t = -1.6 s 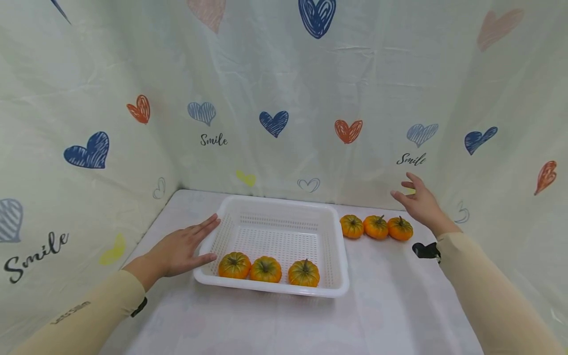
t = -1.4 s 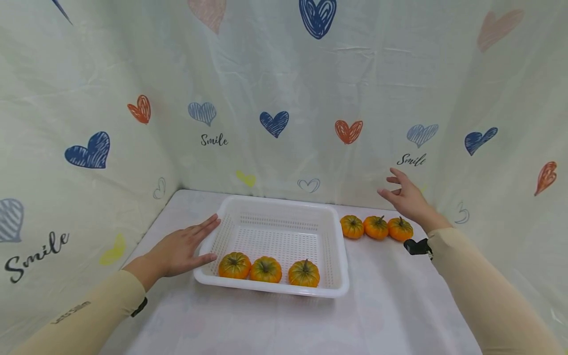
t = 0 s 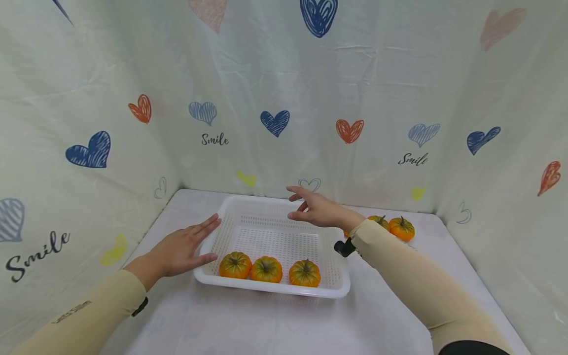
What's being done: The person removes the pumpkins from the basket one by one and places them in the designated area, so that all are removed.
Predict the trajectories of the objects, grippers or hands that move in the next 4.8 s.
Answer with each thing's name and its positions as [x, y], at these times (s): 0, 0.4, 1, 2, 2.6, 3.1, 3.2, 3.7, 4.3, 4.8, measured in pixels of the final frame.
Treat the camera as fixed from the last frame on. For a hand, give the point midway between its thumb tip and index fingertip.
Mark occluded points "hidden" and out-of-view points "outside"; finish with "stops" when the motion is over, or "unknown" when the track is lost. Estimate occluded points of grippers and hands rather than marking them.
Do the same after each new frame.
small orange pumpkin: [267, 270] [267, 270] [267, 270] [266, 261] [267, 261] [267, 258] [267, 256] [272, 242] [278, 234] [288, 214]
right hand: [284, 203] [273, 221] [266, 252] [267, 253] [262, 262] [263, 258] [263, 256] [268, 244] [273, 234] [284, 213]

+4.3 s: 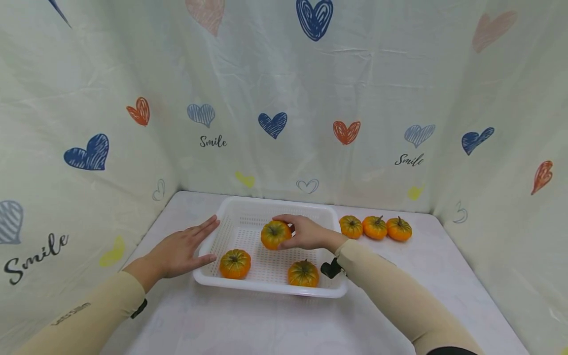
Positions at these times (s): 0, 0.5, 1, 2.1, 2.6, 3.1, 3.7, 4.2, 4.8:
small orange pumpkin: [276, 235] [286, 215] [315, 203] [362, 238] [358, 249] stops
right hand: [272, 235] [282, 214] [312, 201] [361, 238] [356, 248] stops

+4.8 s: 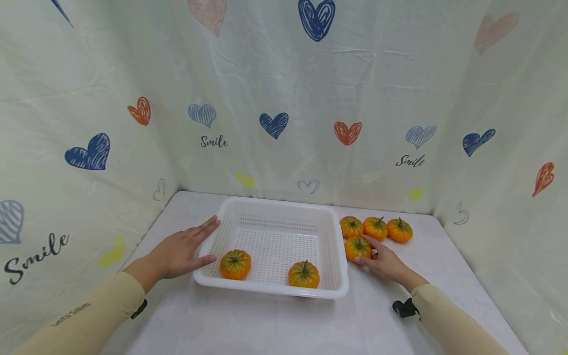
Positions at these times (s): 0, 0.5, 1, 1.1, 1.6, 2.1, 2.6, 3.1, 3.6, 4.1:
right hand: [357, 250] [358, 250] [370, 245] [372, 237] [341, 202] [285, 204] [250, 217] [236, 240] [233, 252] [229, 262]

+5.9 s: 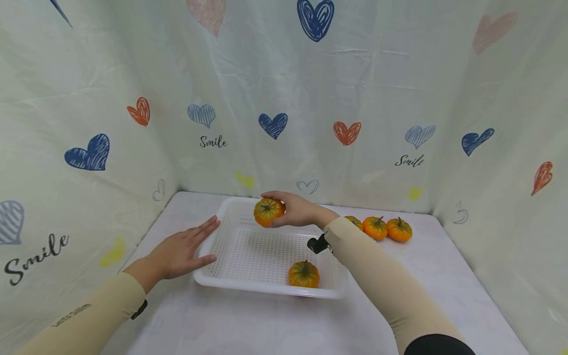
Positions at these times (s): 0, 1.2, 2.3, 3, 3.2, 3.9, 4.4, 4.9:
small orange pumpkin: [269, 212] [337, 208] [369, 230] [385, 242] [386, 244] [387, 250] stops
right hand: [262, 212] [332, 207] [367, 229] [383, 241] [384, 242] [385, 250] stops

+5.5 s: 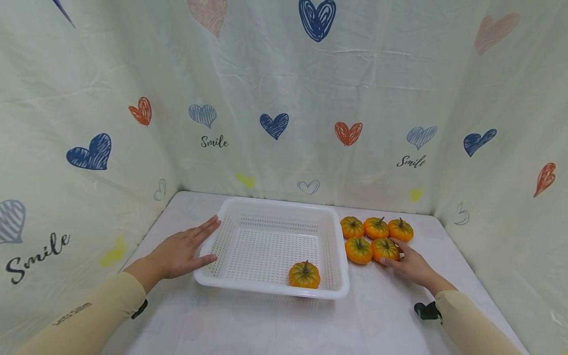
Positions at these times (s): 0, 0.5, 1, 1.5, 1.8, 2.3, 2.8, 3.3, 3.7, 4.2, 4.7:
small orange pumpkin: [304, 276] [304, 276] [304, 276] [304, 276] [304, 276] [304, 276] [304, 276] [304, 276] [304, 276] [304, 276] [291, 275]
right hand: [387, 252] [386, 252] [387, 253] [390, 251] [398, 247] [399, 236] [355, 207] [296, 218] [286, 237] [285, 254] [272, 256]

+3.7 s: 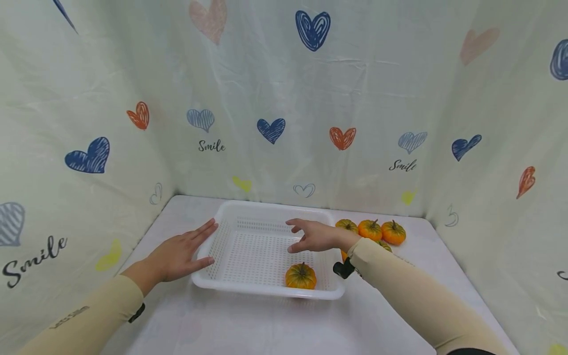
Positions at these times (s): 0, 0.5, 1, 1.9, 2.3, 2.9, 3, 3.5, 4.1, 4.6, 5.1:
small orange pumpkin: [301, 277] [301, 277] [289, 277] [269, 275] [268, 274] [260, 267] [260, 267] [258, 267] [259, 259] [263, 245] [269, 234]
right hand: [283, 239] [282, 256] [270, 258] [259, 256] [263, 269] [257, 259] [256, 262] [253, 269] [253, 261] [256, 247] [262, 235]

